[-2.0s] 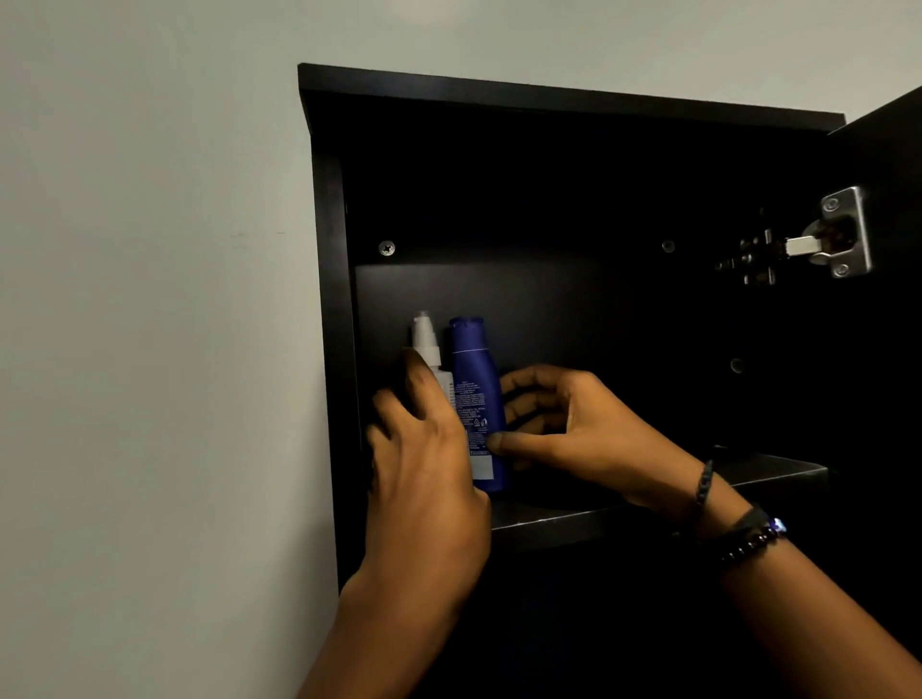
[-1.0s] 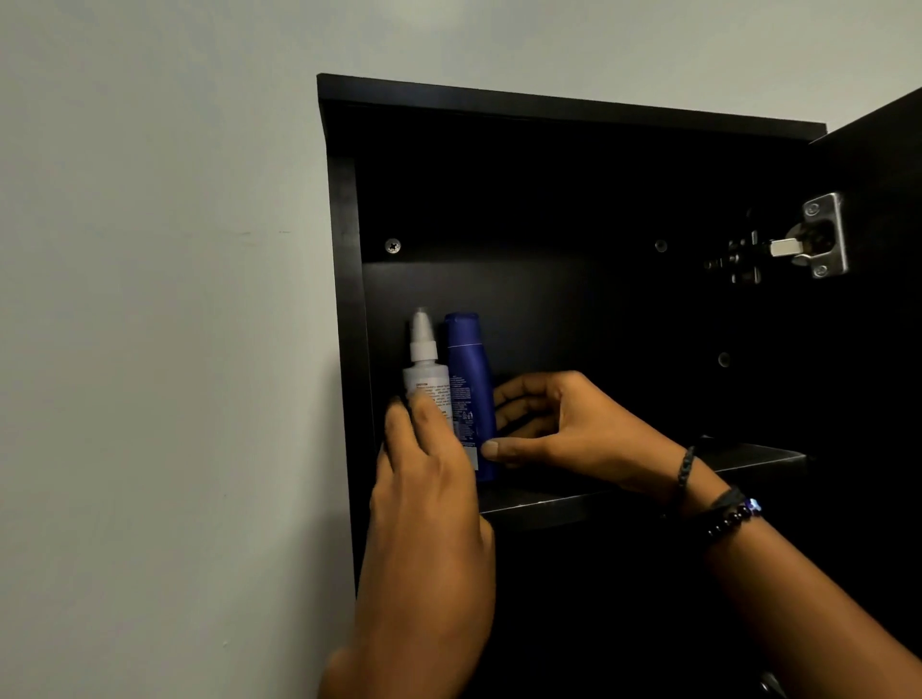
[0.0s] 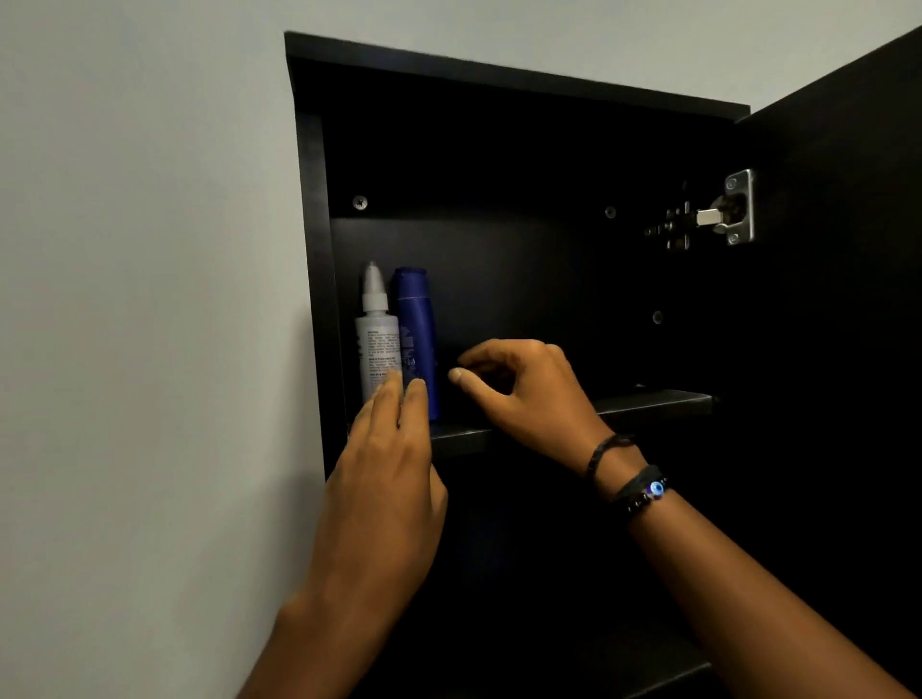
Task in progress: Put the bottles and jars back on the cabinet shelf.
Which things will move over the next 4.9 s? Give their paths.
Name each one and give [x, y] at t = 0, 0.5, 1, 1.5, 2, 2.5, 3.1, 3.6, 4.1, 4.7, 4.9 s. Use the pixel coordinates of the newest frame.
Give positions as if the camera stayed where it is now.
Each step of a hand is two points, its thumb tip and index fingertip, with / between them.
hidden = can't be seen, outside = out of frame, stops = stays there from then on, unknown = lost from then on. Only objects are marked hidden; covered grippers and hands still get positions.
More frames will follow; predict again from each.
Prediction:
left hand: [415, 448]/[419, 368] [524, 620]/[522, 541] outside outside outside outside outside outside outside outside outside
right hand: [448, 364]/[453, 356] [548, 583]/[576, 505] outside outside outside outside outside outside outside outside outside

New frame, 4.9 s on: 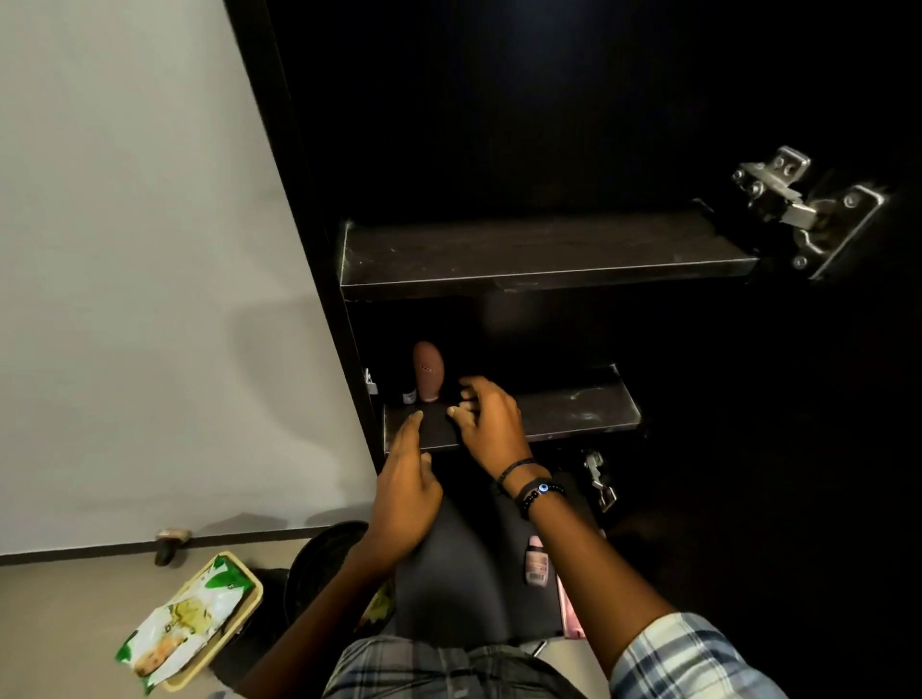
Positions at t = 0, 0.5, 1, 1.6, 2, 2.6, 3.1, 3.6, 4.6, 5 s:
dark nail polish with white cap: [590, 545] [590, 545] [590, 545] [591, 545] [578, 527] [468, 425] [429, 211] [415, 179] [385, 198] [385, 198]
red Wild Stone bottle with black cap: hidden hidden [604, 562] [609, 562] [611, 549] [528, 450] [546, 201] [457, 159] [413, 178] [413, 178]
left hand: [427, 455]/[417, 410] [517, 525]/[492, 516] [548, 569]/[543, 535] [590, 541]/[601, 529] [585, 517]/[584, 511] [472, 426]/[473, 410] [429, 202]/[438, 145] [409, 166]/[412, 143] [405, 264]/[371, 184] [483, 384]/[491, 326]
right hand: [455, 411]/[460, 382] [571, 539]/[578, 495] [604, 584]/[611, 551] [606, 571]/[608, 556] [597, 558]/[609, 543] [508, 464]/[535, 443] [525, 210]/[549, 200] [435, 189]/[475, 143] [434, 211]/[439, 183] [506, 372]/[516, 309]

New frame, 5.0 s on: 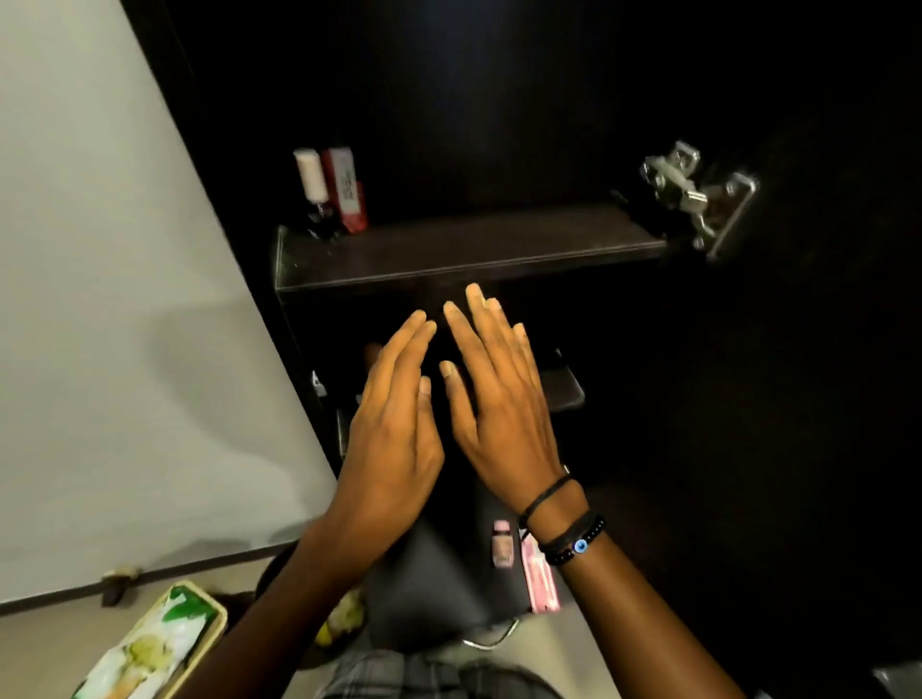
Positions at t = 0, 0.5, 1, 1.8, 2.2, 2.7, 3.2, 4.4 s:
small pink-capped bottle: [501, 543] [501, 543] [506, 543] [454, 490] [396, 447] [367, 432] [398, 339] [395, 209]
pink squeeze tube: [539, 575] [539, 575] [535, 563] [500, 491] [451, 426] [427, 399] stops
left hand: [427, 377]/[430, 320] [483, 531]/[485, 510] [513, 533]/[492, 541] [469, 488]/[458, 491] [407, 451]/[398, 434] [384, 437]/[369, 417] [412, 354]/[398, 304] [375, 223]/[370, 176]
right hand: [450, 364]/[454, 303] [548, 550]/[567, 521] [529, 578]/[546, 563] [500, 505]/[499, 494] [443, 436]/[455, 429] [432, 395]/[427, 410] [451, 366]/[452, 361] [433, 246]/[428, 206]

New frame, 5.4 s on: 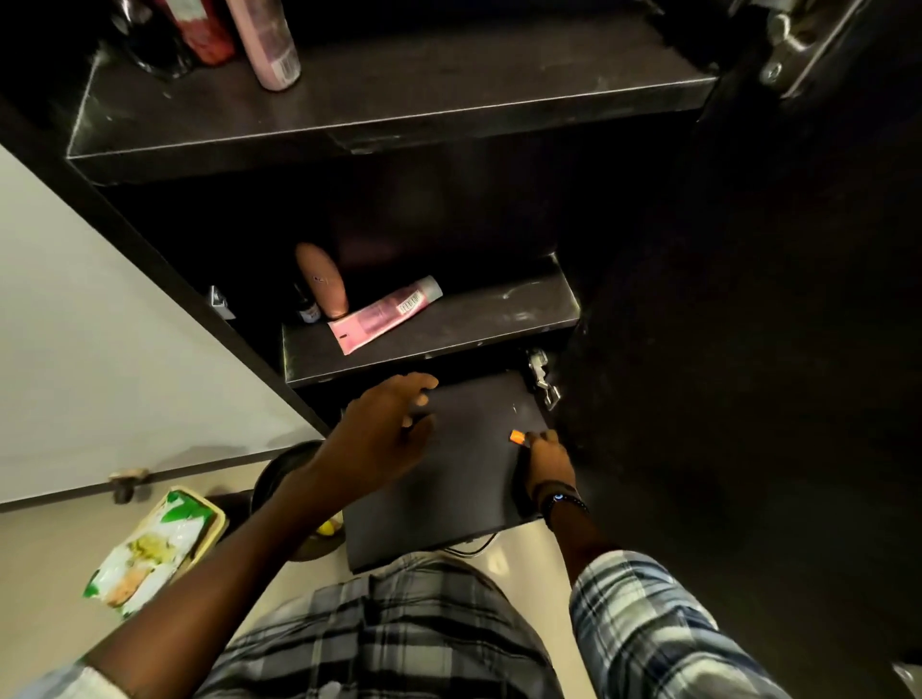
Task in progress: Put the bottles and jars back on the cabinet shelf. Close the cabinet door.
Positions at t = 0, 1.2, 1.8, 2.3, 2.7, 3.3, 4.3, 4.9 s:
small pink-capped bottle: [264, 37] [264, 37] outside outside stops
small orange-capped tube: [524, 438] outside outside outside outside stops
black cabinet door with mirror: [764, 375] [764, 375] [764, 375] [764, 375] [764, 375] [764, 375] outside [520, 239]
left hand: [433, 422]/[435, 381] [229, 70]/outside [222, 58]/outside [212, 53]/outside [205, 147]/outside [430, 569]/[427, 425] outside/[308, 587] [57, 551]/[65, 478]
right hand: [535, 455]/[527, 437] outside [255, 4]/outside [253, 21]/outside [289, 78]/outside [597, 554]/[731, 572] outside [231, 490]/[275, 521]

